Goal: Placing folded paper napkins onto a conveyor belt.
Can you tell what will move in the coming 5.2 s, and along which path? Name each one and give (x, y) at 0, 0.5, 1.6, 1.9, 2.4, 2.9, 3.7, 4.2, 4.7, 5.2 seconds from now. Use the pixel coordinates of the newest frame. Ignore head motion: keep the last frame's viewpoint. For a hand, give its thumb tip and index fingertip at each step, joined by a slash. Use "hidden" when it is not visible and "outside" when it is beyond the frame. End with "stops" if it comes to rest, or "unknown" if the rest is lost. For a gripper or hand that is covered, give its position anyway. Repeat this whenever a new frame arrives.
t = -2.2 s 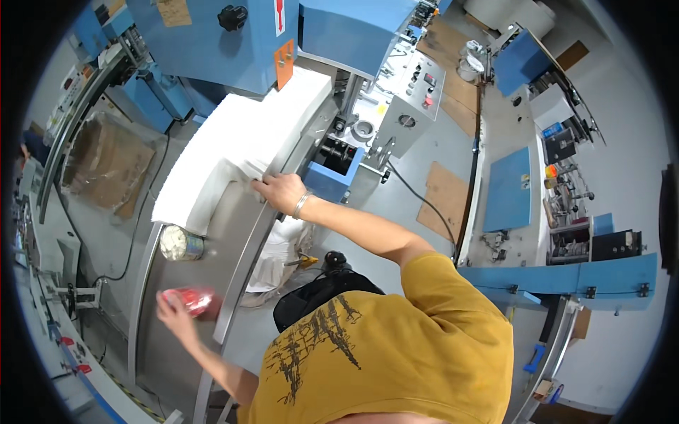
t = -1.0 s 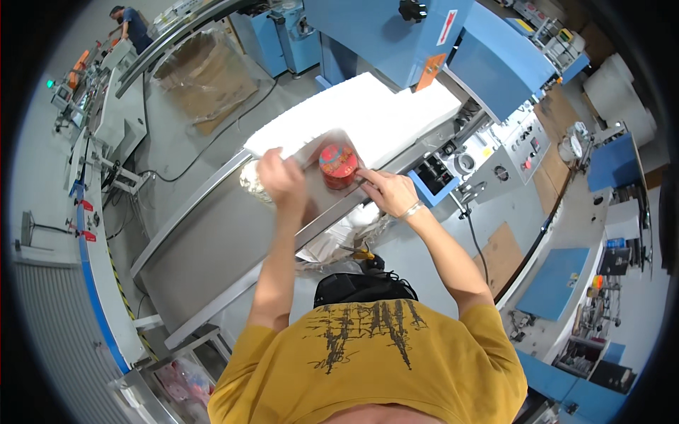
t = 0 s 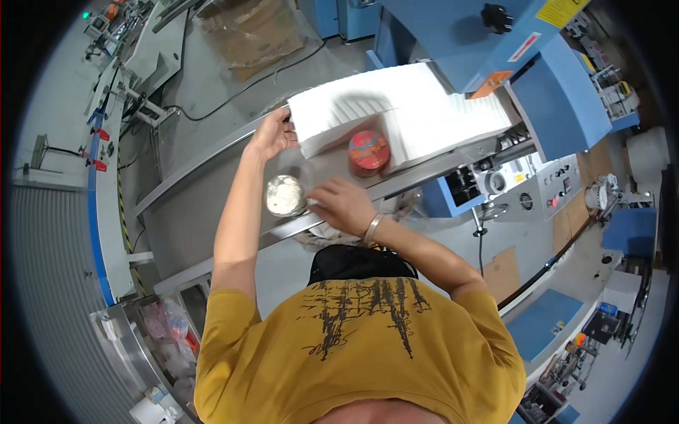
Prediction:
tin can with whitish top: (286, 193) (265, 212) (265, 212) (265, 212) (265, 212) (265, 212) (265, 212) (265, 212) hidden hidden
long stack of white folded napkins: (355, 106) (353, 109) (358, 111) (357, 112) (333, 115) (212, 181) (178, 229) (119, 326) (131, 364) (135, 371)
left hand: (287, 112)/(301, 116) (289, 110)/(305, 121) (294, 115)/(308, 120) (298, 112)/(311, 119) (303, 115)/(288, 123) (185, 180)/(193, 175) (169, 238)/(170, 225) (138, 335)/(126, 328) (136, 376)/(148, 376) (148, 389)/(155, 398)
right hand: (316, 205)/(315, 195) (291, 214)/(283, 184) (429, 76)/(431, 76) (421, 78)/(423, 80) (377, 83)/(397, 87) (241, 140)/(275, 142) (200, 223)/(215, 189) (142, 304)/(129, 289) (130, 344)/(129, 335) (130, 354)/(126, 335)

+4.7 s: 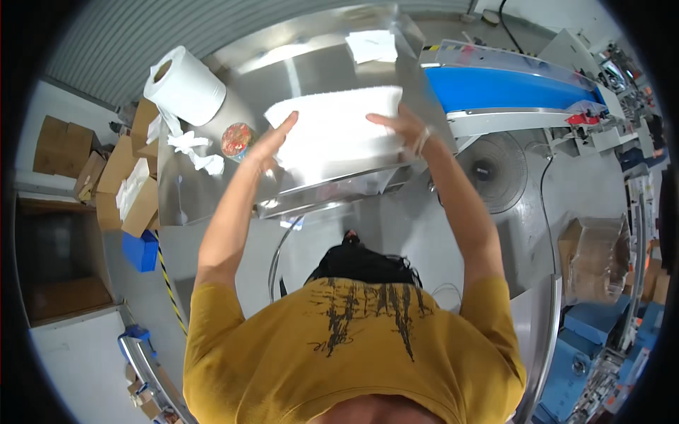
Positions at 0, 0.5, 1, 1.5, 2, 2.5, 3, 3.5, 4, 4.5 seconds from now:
long stack of white folded napkins: (335, 129) (312, 128) (345, 122) (363, 109) (355, 111) (355, 112) (349, 112) (345, 113) (341, 116) (335, 117)
can with red patterned lid: (239, 141) (232, 143) (243, 145) (256, 148) stops
white folded napkin pack: hidden hidden hidden (493, 30) (495, 23) (475, 72) (564, 40) stops
white folded napkin pack: hidden hidden hidden hidden hidden hidden (434, 93) (502, 74) stops
white folded napkin pack: hidden hidden hidden hidden hidden hidden hidden (399, 120) (485, 78) (485, 78)
white folded napkin pack: hidden hidden hidden hidden hidden hidden hidden hidden (394, 105) (454, 87)
left hand: (295, 118)/(284, 127) (259, 132)/(236, 132) (292, 131)/(261, 132) (416, 127)/(402, 101) (415, 132)/(415, 113) (405, 129)/(399, 107) (401, 126)/(389, 106) (400, 130)/(396, 110) (389, 130)/(387, 113) (380, 131)/(376, 113)
right hand: (369, 122)/(374, 110) (348, 119)/(371, 98) (390, 111)/(398, 101) (409, 109)/(403, 95) (422, 112)/(406, 96) (468, 76)/(478, 73) (428, 90)/(425, 89) (413, 120)/(399, 96) (443, 88)/(444, 66) (459, 75)/(470, 74)

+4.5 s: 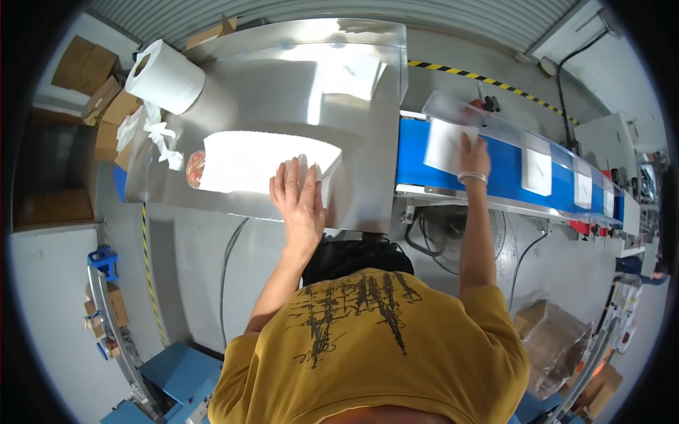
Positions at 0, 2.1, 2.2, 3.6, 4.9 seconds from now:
long stack of white folded napkins: (267, 162) (249, 164) (253, 161) (244, 160) (233, 156)
white folded napkin pack: hidden (432, 146) (449, 149) (449, 149) hidden
white folded napkin pack: hidden hidden hidden (432, 145) (526, 165)
left hand: (314, 188)/(313, 169) (288, 180)/(287, 163) (289, 181)/(288, 164) (272, 179)/(271, 163) (262, 172)/(247, 152)
right hand: (459, 135)/(475, 137) (443, 144)/(459, 140) (447, 140)/(471, 137) (446, 138)/(467, 137) (313, 155)/(321, 138)

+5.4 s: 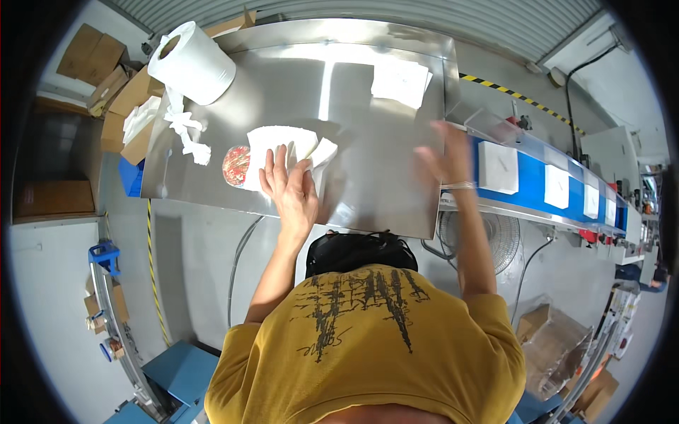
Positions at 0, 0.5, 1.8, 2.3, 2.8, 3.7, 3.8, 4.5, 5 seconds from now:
long stack of white folded napkins: (279, 154) (282, 153) (273, 153) (310, 152) (388, 174) (382, 172) (384, 169) (372, 166) (421, 178)
white folded napkin pack: (324, 154) (438, 153) (609, 201) (609, 201) (609, 201) (609, 201) (609, 201) hidden hidden
white folded napkin pack: hidden hidden (267, 150) (466, 160) (627, 221) stops
white folded napkin pack: hidden hidden hidden hidden hidden (528, 172) (611, 211) stops
white folded napkin pack: hidden hidden hidden hidden hidden hidden hidden (499, 170) (592, 202)
left hand: (305, 176)/(309, 162) (293, 174)/(291, 155) (290, 175)/(286, 158) (303, 172)/(297, 146) (374, 191)/(380, 165) (368, 186)/(374, 166) (370, 185)/(379, 167) (361, 180)/(354, 163) (402, 180)/(403, 166)
right hand: (426, 151)/(440, 125) (457, 145)/(452, 142) (333, 158)/(327, 132) (467, 149)/(470, 153) (431, 180)/(444, 151) (513, 159)/(520, 160) (520, 160)/(540, 159) (493, 155)/(493, 157) (476, 173)/(478, 146)

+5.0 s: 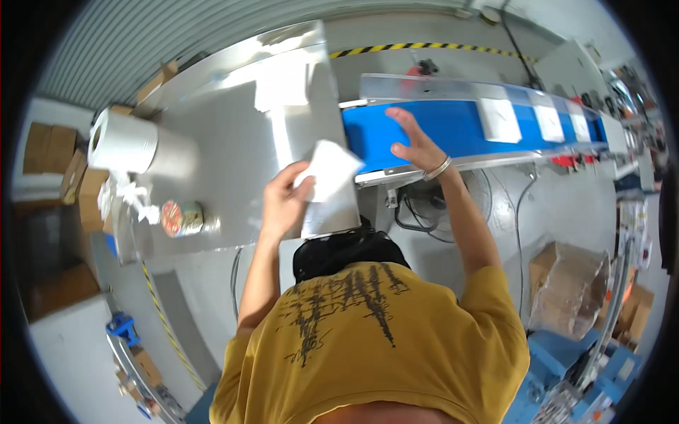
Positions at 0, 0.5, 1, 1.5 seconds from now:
long stack of white folded napkins: (330, 171) (395, 215) (392, 191) (425, 160)
left hand: (310, 180)/(308, 166) (383, 193)/(395, 181) (384, 169)/(389, 163) (413, 180)/(415, 140)
right hand: (391, 145)/(390, 114) (398, 140)/(372, 135) (427, 134)/(389, 148) (441, 184)/(439, 165)

